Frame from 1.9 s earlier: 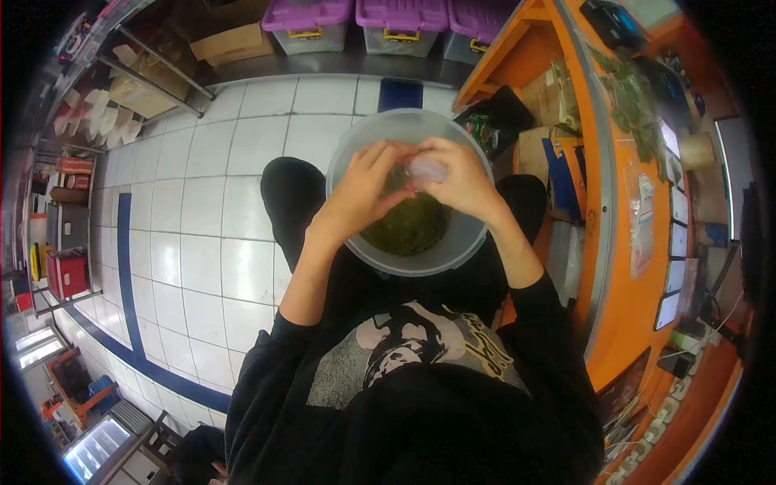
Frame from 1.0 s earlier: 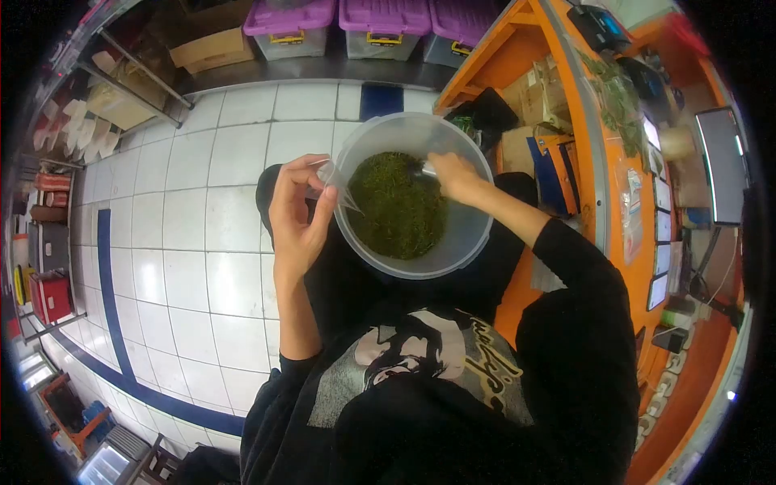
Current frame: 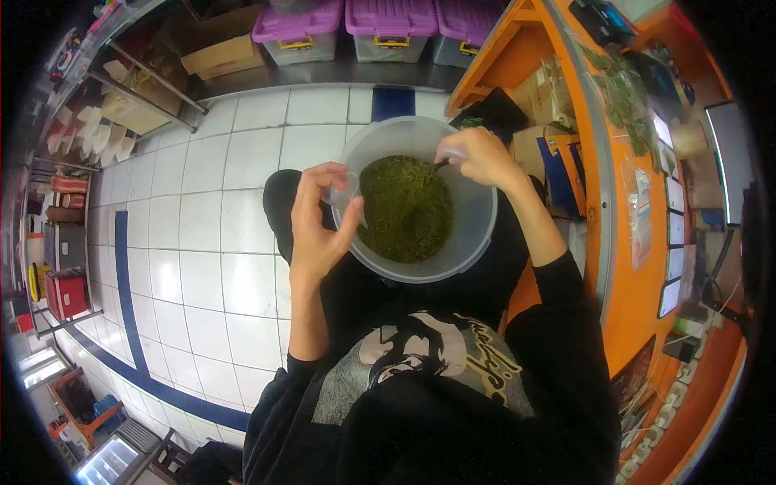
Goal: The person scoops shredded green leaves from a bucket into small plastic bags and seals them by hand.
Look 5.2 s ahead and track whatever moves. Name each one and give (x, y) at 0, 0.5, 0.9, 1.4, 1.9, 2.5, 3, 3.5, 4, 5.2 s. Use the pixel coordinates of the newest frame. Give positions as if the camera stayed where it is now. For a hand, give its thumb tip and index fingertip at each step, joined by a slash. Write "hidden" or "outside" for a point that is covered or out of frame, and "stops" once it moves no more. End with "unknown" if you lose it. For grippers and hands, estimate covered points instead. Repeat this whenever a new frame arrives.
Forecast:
metal spoon: (433, 169) (395, 184) (411, 176) (430, 167) stops
stack of empty small plastic bags: (450, 154) (416, 179) (433, 193) (465, 185) (456, 186) (451, 190) (455, 191) (612, 169) (449, 202) (440, 189)
small clear zip bag: (348, 196) (396, 194) (384, 186) (413, 198) (416, 200) (420, 204) (440, 203) (652, 105) hidden hidden
small clear zip bag: hidden hidden hidden hidden hidden hidden hidden hidden (424, 200) (413, 189)
left hand: (357, 199)/(342, 184) (411, 203)/(389, 157) (397, 191)/(365, 158) (392, 187)/(367, 173) (404, 192)/(365, 184) (413, 196)/(379, 180) (412, 191)/(368, 177) (391, 177)/(375, 151) (417, 204)/(415, 195) (414, 204)/(407, 198)
right hand: (466, 160)/(444, 156) (429, 173)/(424, 165) (438, 183)/(420, 166) (439, 185)/(447, 175) (431, 191)/(447, 172) (429, 194)/(444, 176) (448, 201)/(452, 184) (631, 145)/(624, 143) (424, 217)/(420, 199) (433, 186)/(440, 179)

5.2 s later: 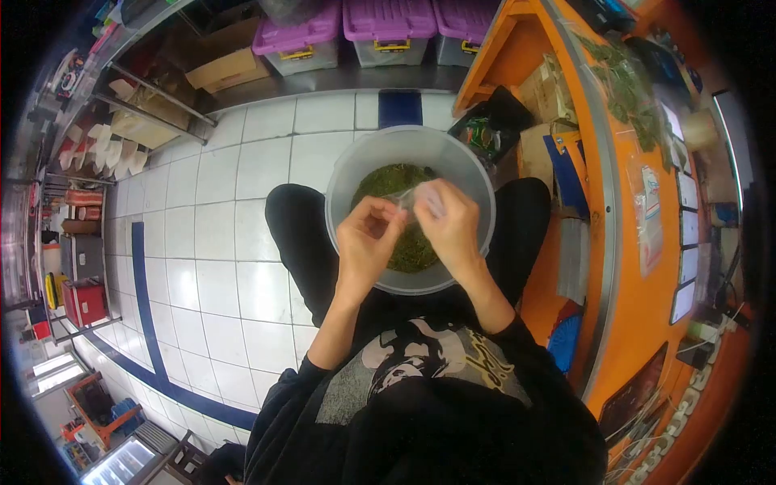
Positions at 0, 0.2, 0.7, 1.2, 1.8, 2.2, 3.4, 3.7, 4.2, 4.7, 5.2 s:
metal spoon: (428, 172) (428, 172) (428, 172) (423, 185) (416, 171) (387, 184) (382, 200) (398, 188) (421, 170) stops
stack of empty small plastic bags: (429, 201) (413, 219) (423, 204) (426, 187) hidden hidden (381, 202) (425, 189) (439, 195) stops
small clear zip bag: (401, 202) (388, 209) (388, 217) (331, 207) (305, 227) (311, 225) (376, 211) (375, 205) (404, 219) stops
left hand: (403, 217)/(397, 212) (377, 213)/(367, 200) (393, 237)/(395, 203) (313, 197)/(304, 182) (293, 212)/(299, 212) (305, 217)/(308, 216) (406, 207)/(373, 173) (392, 204)/(354, 180) (387, 209)/(363, 185) (387, 208)/(341, 182) (401, 214)/(356, 187)
right hand: (422, 199)/(428, 191) (410, 218)/(407, 211) (413, 210)/(412, 197) (439, 198)/(438, 193) (438, 181)/(433, 178) (408, 190)/(403, 186) (409, 194)/(404, 188) (441, 186)/(426, 172) (422, 208)/(425, 187) (424, 213)/(432, 189) (416, 211)/(428, 191)

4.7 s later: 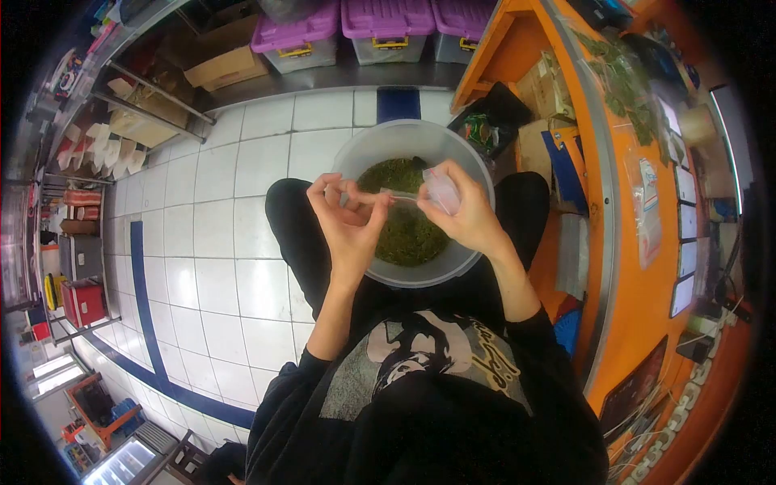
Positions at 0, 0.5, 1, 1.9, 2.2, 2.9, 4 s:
stack of empty small plastic bags: (441, 190) (441, 193) (438, 190) (488, 167) (598, 169) (445, 211) hidden
small clear zip bag: (404, 212) (408, 213) (409, 212) (445, 191) (647, 98) hidden hidden
small clear zip bag: hidden hidden hidden hidden hidden (408, 224) (392, 199)
left hand: (387, 200)/(341, 174) (402, 206)/(356, 179) (404, 207)/(374, 183) (378, 197)/(352, 173) (386, 198)/(380, 173) (402, 220)/(399, 216) (394, 207)/(394, 204)
right hand: (424, 204)/(432, 181) (417, 202)/(428, 183) (420, 200)/(428, 182) (471, 181)/(474, 169) (613, 140)/(603, 135) (420, 225)/(418, 210) (401, 262)/(390, 237)

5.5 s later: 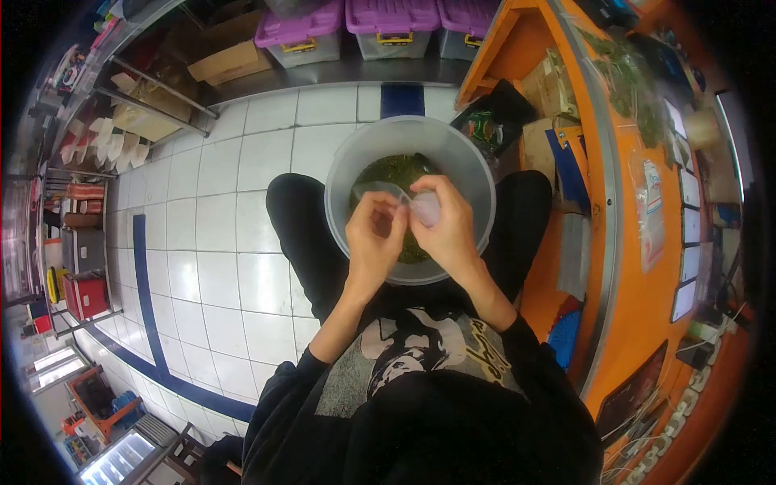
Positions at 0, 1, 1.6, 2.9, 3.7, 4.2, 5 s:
metal spoon: (424, 164) (424, 166) (403, 169) (423, 160) (414, 170) (408, 177) (408, 177)
stack of empty small plastic bags: (426, 207) hidden hidden (449, 146) (416, 212) (457, 197) (434, 201)
small clear zip bag: (381, 198) (341, 211) (287, 227) (364, 208) (383, 201) (408, 204) (410, 214)
left hand: (403, 210)/(396, 204) (348, 202)/(330, 179) (272, 216)/(280, 199) (385, 209)/(356, 179) (397, 206)/(377, 180) (383, 194)/(355, 182) (400, 204)/(364, 187)
right hand: (415, 206)/(421, 188) (438, 182)/(439, 178) (423, 171)/(421, 174) (460, 155)/(436, 150) (418, 210)/(408, 202) (429, 193)/(432, 176) (415, 203)/(425, 187)

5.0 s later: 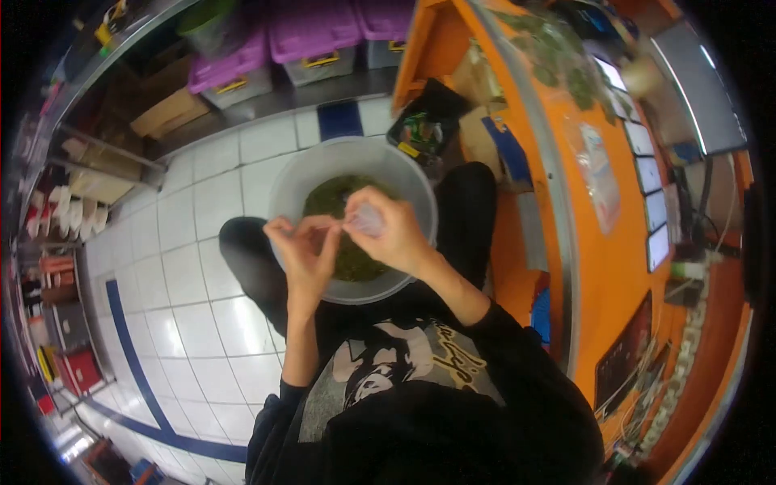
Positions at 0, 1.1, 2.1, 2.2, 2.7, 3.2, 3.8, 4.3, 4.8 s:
stack of empty small plastic bags: (366, 219) (364, 239) (377, 223) (375, 225) (373, 239) (364, 241) (363, 234) (347, 205) hidden
small clear zip bag: (344, 238) (547, 47) hidden hidden hidden hidden hidden hidden hidden
small clear zip bag: hidden hidden (341, 226) (336, 224) (353, 252) (344, 222) (338, 222) (324, 219) (263, 231)
left hand: (337, 229)/(299, 220) (334, 233)/(332, 215) (303, 231)/(286, 215) (330, 241)/(317, 227) (342, 241)/(340, 237) (342, 236)/(338, 233) (331, 235)/(318, 229) (336, 227)/(329, 188) (251, 227)/(241, 214)
right hand: (349, 226)/(354, 209) (351, 244)/(345, 220) (358, 220)/(359, 220) (355, 221)/(356, 220) (351, 248)/(358, 246) (355, 245)/(352, 231) (359, 232)/(354, 222) (338, 215)/(330, 199) (376, 208)/(369, 198)

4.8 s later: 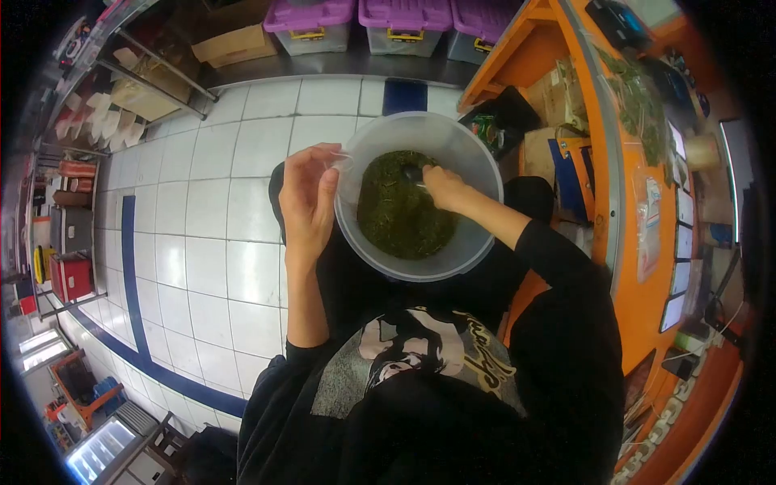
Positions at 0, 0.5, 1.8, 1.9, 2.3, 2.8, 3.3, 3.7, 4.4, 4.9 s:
metal spoon: (415, 176) (394, 196) (413, 152) (427, 144) hidden hidden hidden hidden hidden hidden
stack of empty small plastic bags: hidden hidden (444, 155) (465, 152) (440, 204) (454, 207) (469, 197) (456, 197) (438, 204) (447, 201)
small clear zip bag: (346, 177) (342, 187) (395, 180) (390, 180) (397, 189) (419, 197) (419, 196) (420, 202) (415, 218) (421, 218)
left hand: (334, 169)/(325, 153) (331, 179)/(321, 176) (408, 195)/(381, 157) (404, 196)/(377, 159) (414, 192)/(385, 173) (410, 196)/(385, 163) (396, 179)/(397, 173) (405, 184)/(407, 180) (408, 198)/(408, 196) (417, 211)/(415, 196)
right hand: (439, 192)/(433, 180) (407, 190)/(409, 189) (453, 151)/(451, 145) (472, 153)/(465, 141) (422, 202)/(424, 185) (444, 197)/(441, 186) (445, 188)/(453, 177) (436, 191)/(448, 179) (433, 203)/(440, 188) (435, 207)/(439, 193)

